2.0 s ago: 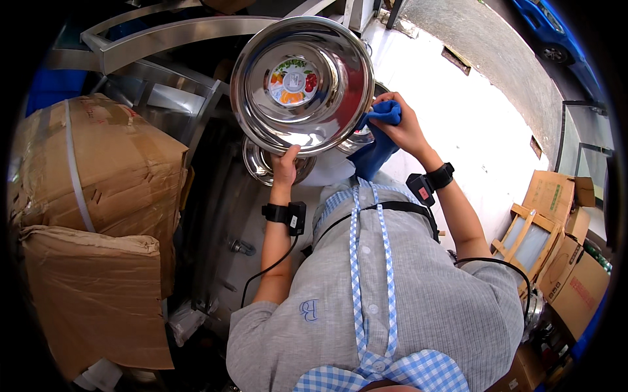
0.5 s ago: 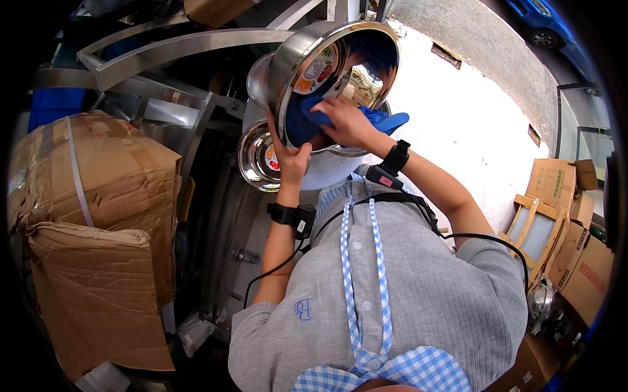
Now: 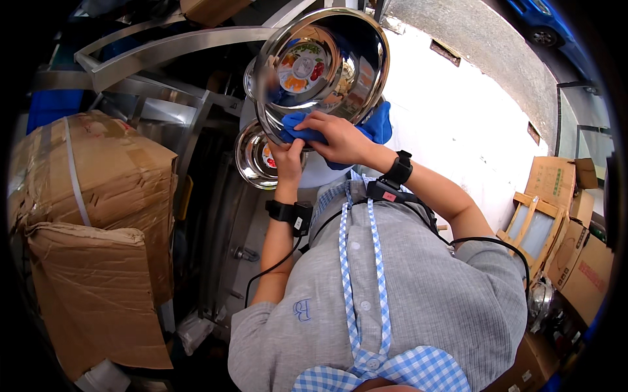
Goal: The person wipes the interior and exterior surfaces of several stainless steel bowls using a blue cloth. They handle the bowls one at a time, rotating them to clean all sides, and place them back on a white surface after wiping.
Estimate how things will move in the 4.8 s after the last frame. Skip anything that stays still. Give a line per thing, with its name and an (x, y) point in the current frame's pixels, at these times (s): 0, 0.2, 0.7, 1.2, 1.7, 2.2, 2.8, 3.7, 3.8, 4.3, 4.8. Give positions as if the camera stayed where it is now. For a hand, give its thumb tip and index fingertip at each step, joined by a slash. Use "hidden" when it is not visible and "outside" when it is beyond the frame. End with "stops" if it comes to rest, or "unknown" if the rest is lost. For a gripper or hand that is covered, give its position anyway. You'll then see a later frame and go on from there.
large stainless steel bowl: (321, 76) (314, 76) (315, 79) (300, 76) (295, 82) (310, 73) (307, 66) (329, 76) (327, 79) (327, 75) (320, 71)
blue cloth: (339, 128) (345, 119) (327, 129) (328, 129) (366, 102) (350, 117) (351, 118) (340, 124) (346, 116) (359, 113) (351, 121)
left hand: (300, 139)/(278, 118) (298, 138)/(270, 115) (302, 141)/(285, 121) (298, 136)/(279, 118) (287, 145)/(276, 131) (301, 132)/(253, 107) (296, 119)/(289, 108) (299, 130)/(306, 134) (298, 133)/(303, 134) (299, 136)/(299, 135) (290, 133)/(288, 121)
right hand: (317, 142)/(304, 128) (341, 119)/(330, 106) (315, 133)/(301, 127) (329, 133)/(312, 123) (352, 92)/(369, 75) (344, 103)/(345, 99) (340, 107)/(356, 90) (319, 109)/(319, 102) (328, 102)/(329, 96) (317, 111)/(316, 105) (296, 124)/(298, 116)

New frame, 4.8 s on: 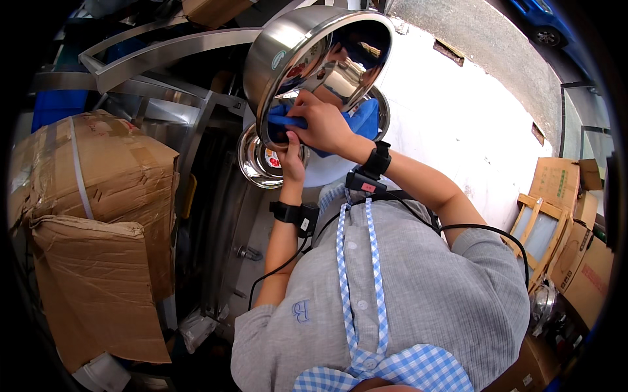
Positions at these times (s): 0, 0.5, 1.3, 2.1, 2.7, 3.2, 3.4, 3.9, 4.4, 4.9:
large stainless steel bowl: (318, 73) (294, 69) (279, 70) (296, 73) (317, 78) (313, 74) (306, 78) (306, 73) (301, 74) (303, 64)
blue cloth: (349, 122) (354, 117) (342, 117) (349, 122) (357, 114) (353, 114) (335, 103) (342, 112) (351, 94) (350, 118)
left hand: (289, 133)/(287, 122) (274, 129)/(273, 120) (274, 133)/(270, 129) (298, 134)/(302, 151) (309, 145)/(310, 156) (305, 139)/(307, 154) (302, 140)/(306, 153) (298, 138)/(302, 141) (289, 138)/(292, 148) (287, 115)/(271, 102)
right hand: (295, 125)/(297, 116) (304, 138)/(300, 128) (332, 91)/(336, 90) (327, 99)/(346, 86) (306, 109)/(298, 106) (301, 116)/(294, 113) (316, 97)/(309, 95) (321, 105)/(313, 99) (344, 87)/(353, 74) (341, 94)/(342, 96)

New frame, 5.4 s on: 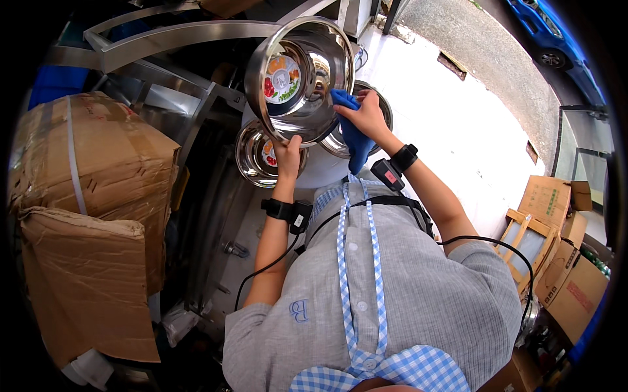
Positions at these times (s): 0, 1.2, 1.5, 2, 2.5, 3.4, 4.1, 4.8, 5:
large stainless steel bowl: (300, 82) (336, 83) (327, 81) (315, 86) (332, 71) (334, 82) (322, 86) (326, 106) (327, 112)
blue cloth: (353, 129) (363, 120) (348, 136) (363, 109) (353, 119) (337, 138) (337, 140) (356, 115) (370, 116)
left hand: (296, 136)/(280, 120) (311, 138)/(279, 102) (306, 141)/(278, 107) (285, 145)/(261, 113) (311, 147)/(251, 107) (310, 148)/(288, 120) (303, 150)/(277, 120) (306, 159)/(305, 163) (309, 165)/(308, 168)
right hand: (338, 107)/(356, 96) (320, 121)/(319, 113) (335, 108)/(332, 100) (353, 93)/(372, 77) (355, 92)/(354, 92) (301, 121)/(304, 109) (324, 110)/(323, 100) (338, 110)/(335, 103) (346, 107)/(344, 101)

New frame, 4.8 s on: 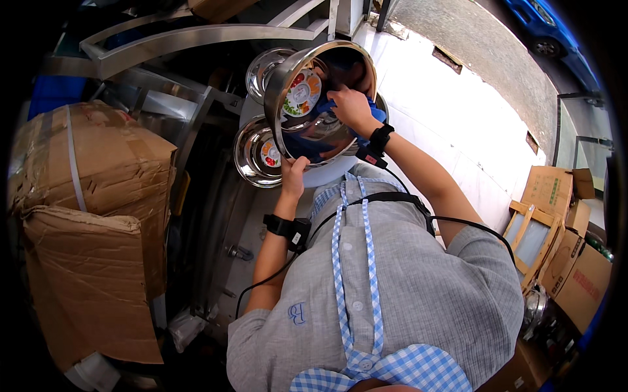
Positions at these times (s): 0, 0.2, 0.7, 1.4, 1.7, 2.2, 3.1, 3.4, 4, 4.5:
large stainless steel bowl: (320, 103) (322, 110) (328, 130) (323, 141) stops
blue cloth: (351, 111) (365, 111) (364, 142) (339, 116) (346, 118) (347, 125) (348, 114) (347, 122) (342, 113) (336, 118)
left hand: (303, 157)/(302, 161) (307, 163)/(305, 166) (310, 174)/(317, 172) (314, 180)/(321, 180) (310, 174)/(316, 177) (304, 180)/(301, 176) (304, 179)/(304, 179) (304, 179)/(302, 175) stops
right hand: (333, 107)/(330, 100) (341, 104)/(338, 98) (336, 159)/(331, 153) (313, 122)/(311, 110) (312, 137)/(310, 127) (320, 159)/(312, 153) (317, 141)/(308, 136) (326, 154)/(313, 152) (301, 136)/(299, 135) (304, 141)/(299, 141)

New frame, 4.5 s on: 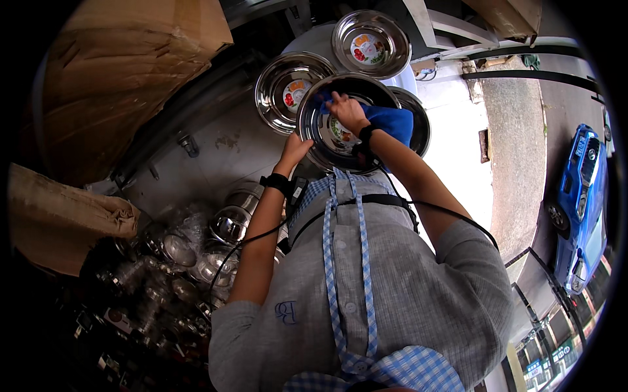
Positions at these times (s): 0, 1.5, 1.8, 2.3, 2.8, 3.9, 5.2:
large stainless steel bowl: (350, 123) (348, 123) (350, 121) (352, 123) (386, 106) (367, 85) (401, 111)
blue cloth: (381, 120) (382, 132) (396, 126) (400, 131) (418, 158) (409, 174) (396, 166)
left hand: (309, 141)/(310, 135) (311, 138)/(313, 133) (312, 137)/(314, 132) (309, 131)/(306, 135) (328, 102)/(323, 96) (343, 71)/(342, 57) (379, 103)/(380, 107)
right hand: (337, 111)/(332, 106) (337, 150)/(330, 143) (362, 143)/(357, 138) (396, 115)/(410, 105) (424, 138)/(435, 128) (412, 154)/(433, 147) (395, 128)/(402, 106)

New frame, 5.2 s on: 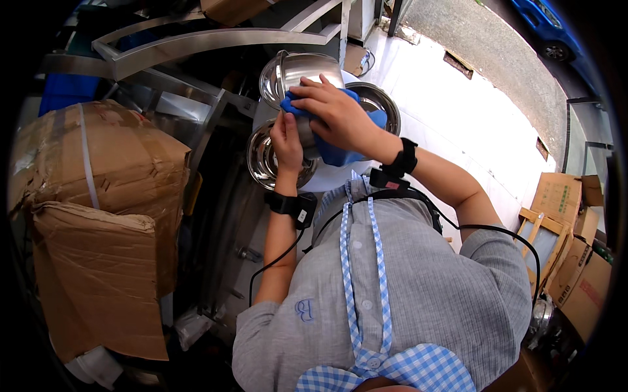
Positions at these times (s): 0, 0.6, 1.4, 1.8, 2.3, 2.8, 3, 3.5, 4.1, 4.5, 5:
large stainless steel bowl: (310, 102) (326, 110) (322, 119) (295, 124) (275, 109) (275, 110) (288, 112) (286, 109) (273, 113) (283, 116) (302, 114)
blue cloth: (339, 135) (351, 113) (358, 99) (353, 97) (347, 118) (337, 110) (343, 123) (353, 112) (335, 94) (345, 123) (368, 113)
left hand: (288, 111)/(300, 114) (306, 125)/(309, 127) (291, 133)/(301, 126) (239, 145)/(261, 130) (207, 141)/(224, 116) (221, 140)/(238, 118) (235, 138)/(260, 118) (227, 145)/(242, 123) (207, 148)/(224, 123) (223, 143)/(241, 121) (234, 135)/(255, 112)
right hand: (314, 115)/(295, 99) (328, 74)/(317, 66) (325, 54)/(311, 52) (330, 61)/(317, 60) (339, 77)/(329, 69) (323, 117)/(314, 94) (293, 160)/(272, 149) (356, 97)/(350, 72) (337, 100)/(317, 76) (326, 101)/(305, 72) (354, 78)/(345, 53)

